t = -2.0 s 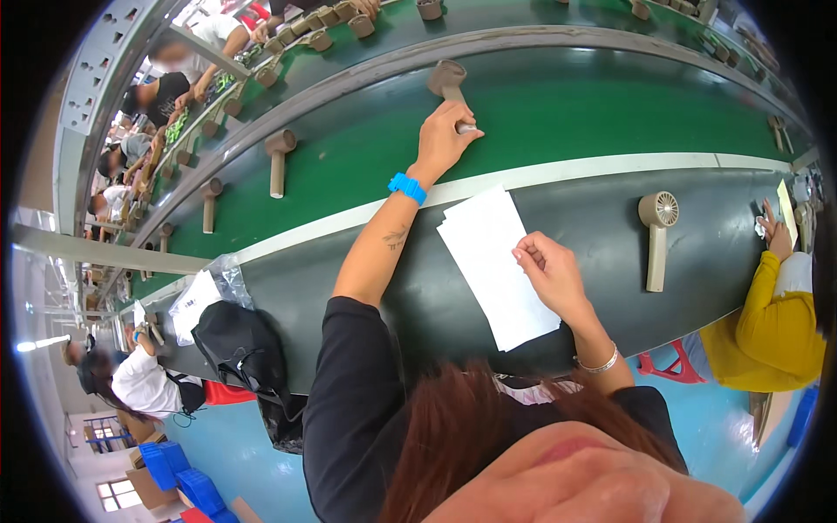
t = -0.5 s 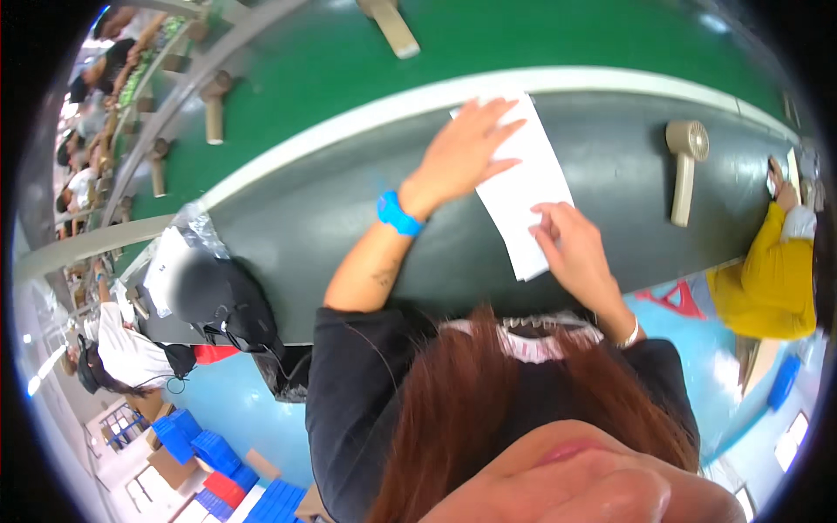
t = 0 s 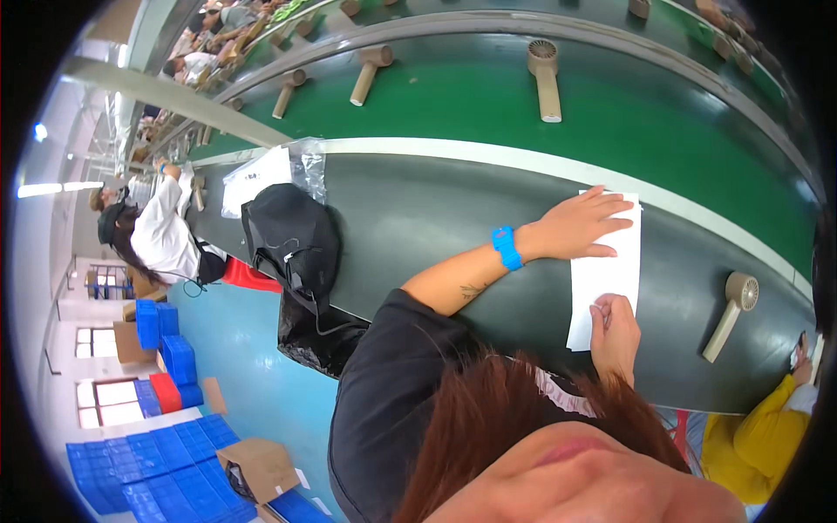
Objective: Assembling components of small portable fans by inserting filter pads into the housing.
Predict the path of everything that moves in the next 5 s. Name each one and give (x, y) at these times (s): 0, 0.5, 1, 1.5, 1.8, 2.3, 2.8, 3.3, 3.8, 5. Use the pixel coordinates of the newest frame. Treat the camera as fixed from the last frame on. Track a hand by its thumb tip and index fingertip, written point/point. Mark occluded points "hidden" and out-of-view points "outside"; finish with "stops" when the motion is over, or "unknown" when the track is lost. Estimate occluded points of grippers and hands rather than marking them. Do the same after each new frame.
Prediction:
beige handheld fan housing: (731, 311) (731, 311) (737, 313) (680, 306) (644, 270) (624, 263) (603, 265) (619, 272) stops
small white oval pad: hidden hidden (757, 318) (765, 305) (702, 256) (687, 303) (664, 315) (623, 325) stops
left hand: (612, 254)/(630, 222) (616, 259)/(632, 224) (619, 259)/(634, 225) (611, 245)/(639, 202) (627, 300)/(660, 243) (624, 296)/(646, 265) (599, 299)/(609, 271) (600, 328)/(624, 287) (605, 336)/(631, 295) (609, 333)/(632, 303)
right hand: (598, 308)/(602, 301) (650, 316)/(657, 307) (719, 325)/(752, 319) (704, 318)/(751, 317) (635, 291)/(694, 269) (693, 320)/(697, 311) (671, 329)/(676, 325) (639, 330)/(647, 323) (640, 335)/(677, 308) (640, 330)/(672, 307)

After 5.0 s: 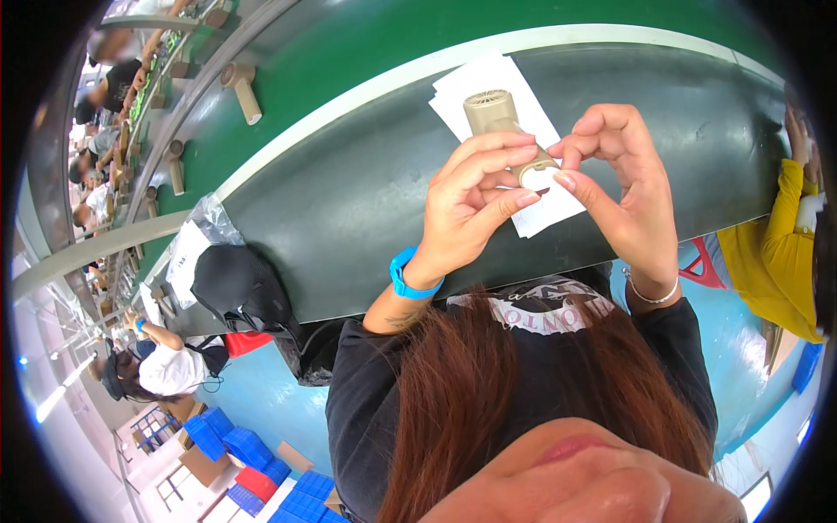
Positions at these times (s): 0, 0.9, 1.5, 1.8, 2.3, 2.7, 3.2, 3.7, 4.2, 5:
small white oval pad: (539, 178) (530, 174) (529, 170) (527, 166) (528, 165) (527, 161) (532, 180) (550, 179) (544, 176) (540, 175)
left hand: (532, 195)/(533, 150) (518, 179)/(526, 151) (516, 175)/(521, 142) (523, 184)/(515, 138) (522, 183)/(515, 133) (530, 183)/(519, 130) (535, 192)/(529, 143) stops
right hand: (561, 173)/(579, 127) (569, 164)/(573, 132) (556, 172)/(554, 153) (561, 169)/(551, 150) (557, 168)/(555, 155) (556, 170)/(557, 164) (549, 194)/(549, 188) (574, 182)/(595, 126) (564, 175)/(586, 121) (561, 176)/(583, 126)

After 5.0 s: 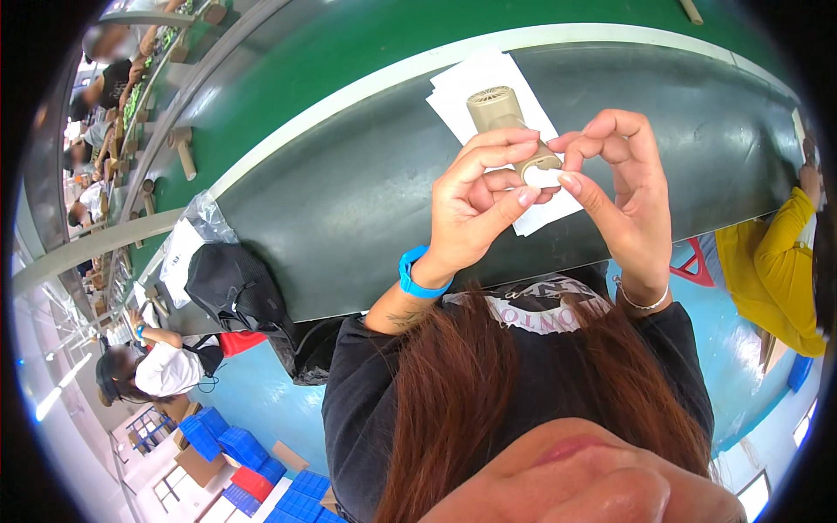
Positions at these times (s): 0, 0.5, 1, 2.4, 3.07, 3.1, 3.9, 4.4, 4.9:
beige handheld fan housing: (502, 122) (504, 120) (510, 121) (514, 121) (472, 135) (473, 136) outside outside outside
small white oval pad: (543, 177) (543, 175) (542, 177) (536, 163) (490, 140) (490, 142) (491, 20) hidden hidden
stack of white backing sheets: (507, 143) (507, 143) (507, 143) (507, 143) (507, 143) (507, 143) (517, 150) (495, 128) (488, 125)
left hand: (531, 191)/(532, 144) (531, 192)/(534, 144) (532, 190)/(536, 153) (522, 170)/(527, 139) (501, 142)/(485, 122) (503, 143)/(486, 124) (484, 134)/(473, 100) (484, 143)/(485, 95) (506, 157)/(508, 128)
right hand: (563, 178)/(589, 129) (563, 177)/(589, 129) (565, 178)/(592, 134) (598, 129)/(621, 95) (507, 138)/(492, 112) (506, 141)/(492, 114) (502, 0)/outside (526, 25)/(510, 6) (551, 167)/(550, 154)

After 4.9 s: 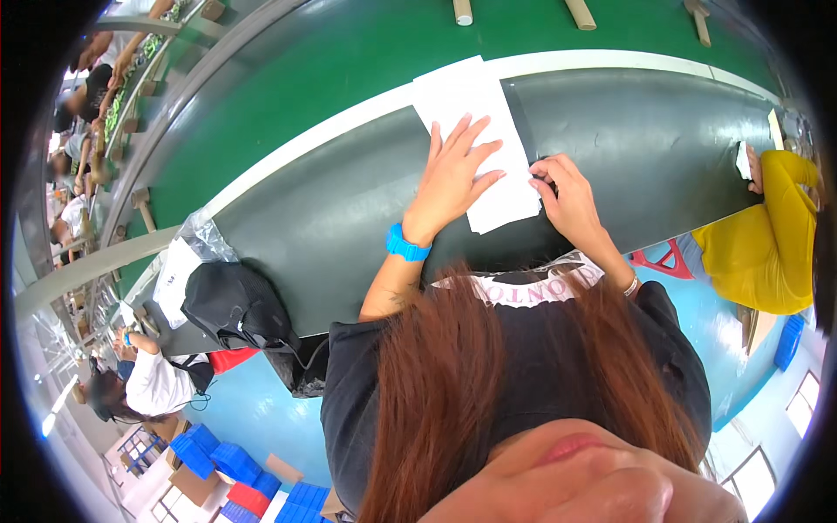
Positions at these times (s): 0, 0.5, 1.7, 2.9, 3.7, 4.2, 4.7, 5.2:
beige handheld fan housing: (579, 13) (579, 13) outside (426, 119) (424, 117) (424, 117) (420, 115) (418, 111)
small white oval pad: hidden hidden outside (483, 165) (483, 168) stops
left hand: (495, 172)/(497, 147) (498, 175)/(495, 148) (494, 159)/(483, 127) (490, 206)/(484, 134) (500, 207)/(485, 137) (502, 203)/(486, 138) (506, 191)/(488, 143) (477, 178)/(484, 145)
right hand: (535, 180)/(534, 168) (533, 179)/(534, 170) outside (506, 166)/(524, 94) (504, 165)/(522, 102) (505, 165)/(523, 105) stops

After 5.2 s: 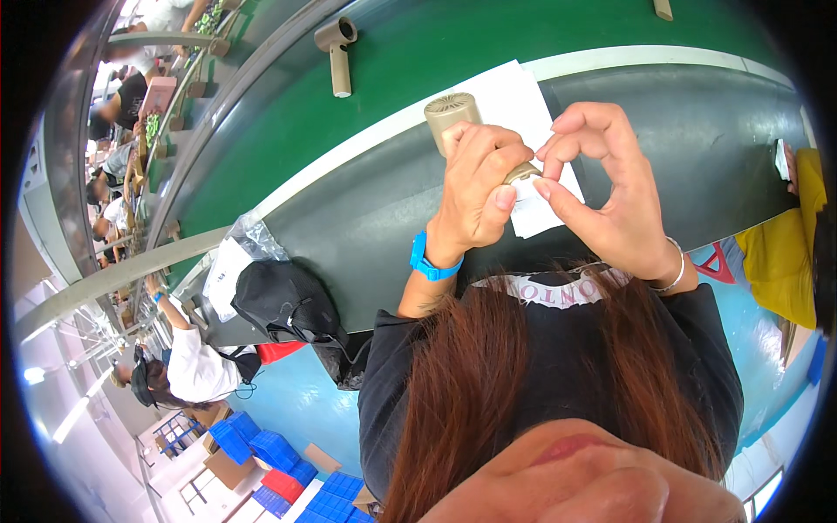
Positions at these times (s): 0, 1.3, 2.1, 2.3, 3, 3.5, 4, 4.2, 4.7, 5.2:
beige handheld fan housing: (460, 123) (458, 157) (440, 172) (461, 185) (465, 170) (512, 8) (491, 25) stops
beige handheld fan housing: (663, 8) (663, 8) (663, 8) (663, 8) (663, 8) (663, 8) (663, 8) (663, 8) (663, 8) outside
small white oval pad: (526, 187) (479, 185) (443, 209) (460, 215) (458, 201) (519, 32) (498, 52) (498, 52) (498, 52) hidden
left hand: (519, 192)/(526, 156) (479, 163)/(510, 154) (531, 196)/(522, 180) (547, 200)/(540, 180) (539, 190)/(540, 165) (523, 169)/(508, 114) (534, 171)/(522, 117) (532, 169)/(525, 122) (529, 163)/(521, 118) (534, 25)/outside
right hand: (549, 183)/(560, 126) (557, 143)/(562, 105) (539, 158)/(530, 125) (519, 166)/(504, 125) (504, 154)/(489, 127) outside (563, 166)/(560, 156) (561, 174)/(561, 167) (583, 170)/(585, 167) (604, 151)/(607, 144)

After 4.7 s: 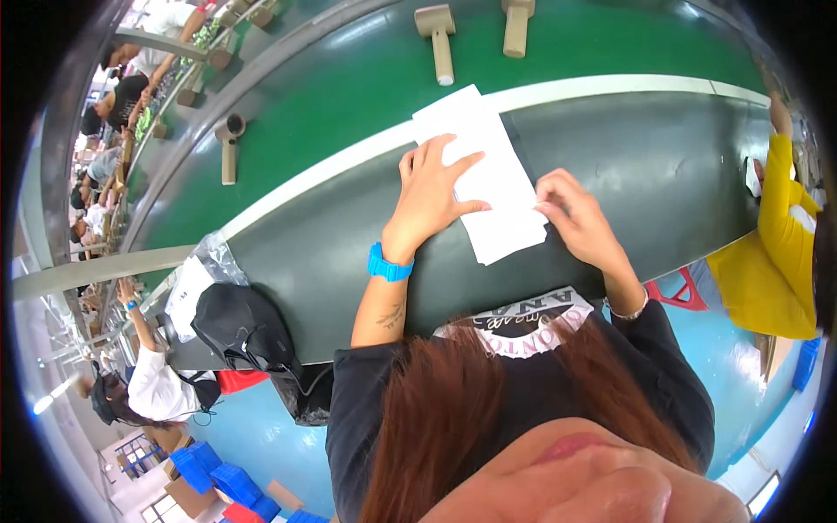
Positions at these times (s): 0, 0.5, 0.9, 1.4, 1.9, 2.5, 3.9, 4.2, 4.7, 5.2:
beige handheld fan housing: (517, 26) (508, 12) (558, 59) (560, 189) (566, 191) (569, 181) (583, 178) (579, 179) (590, 182) (571, 179)
small white oval pad: hidden (551, 184) (572, 172) (564, 209) (545, 219) (546, 216) (548, 213) (549, 213) (558, 215) (525, 205)
left hand: (485, 199)/(479, 153) (501, 60)/(494, 30) (496, 48)/(481, 27) (516, 209)/(498, 164) (536, 235)/(539, 188) (537, 228)/(541, 186) (533, 213)/(543, 184) (541, 222)/(546, 184) (549, 225)/(554, 189) (531, 215)/(528, 178)
right hand: (541, 204)/(542, 201) (564, 184)/(567, 177) (582, 173)/(584, 171) (578, 205)/(579, 193) (564, 218)/(585, 186) (564, 216)/(587, 184) (565, 214)/(589, 187) (569, 213)/(590, 186) (576, 217)/(598, 180) (649, 236)/(646, 193)

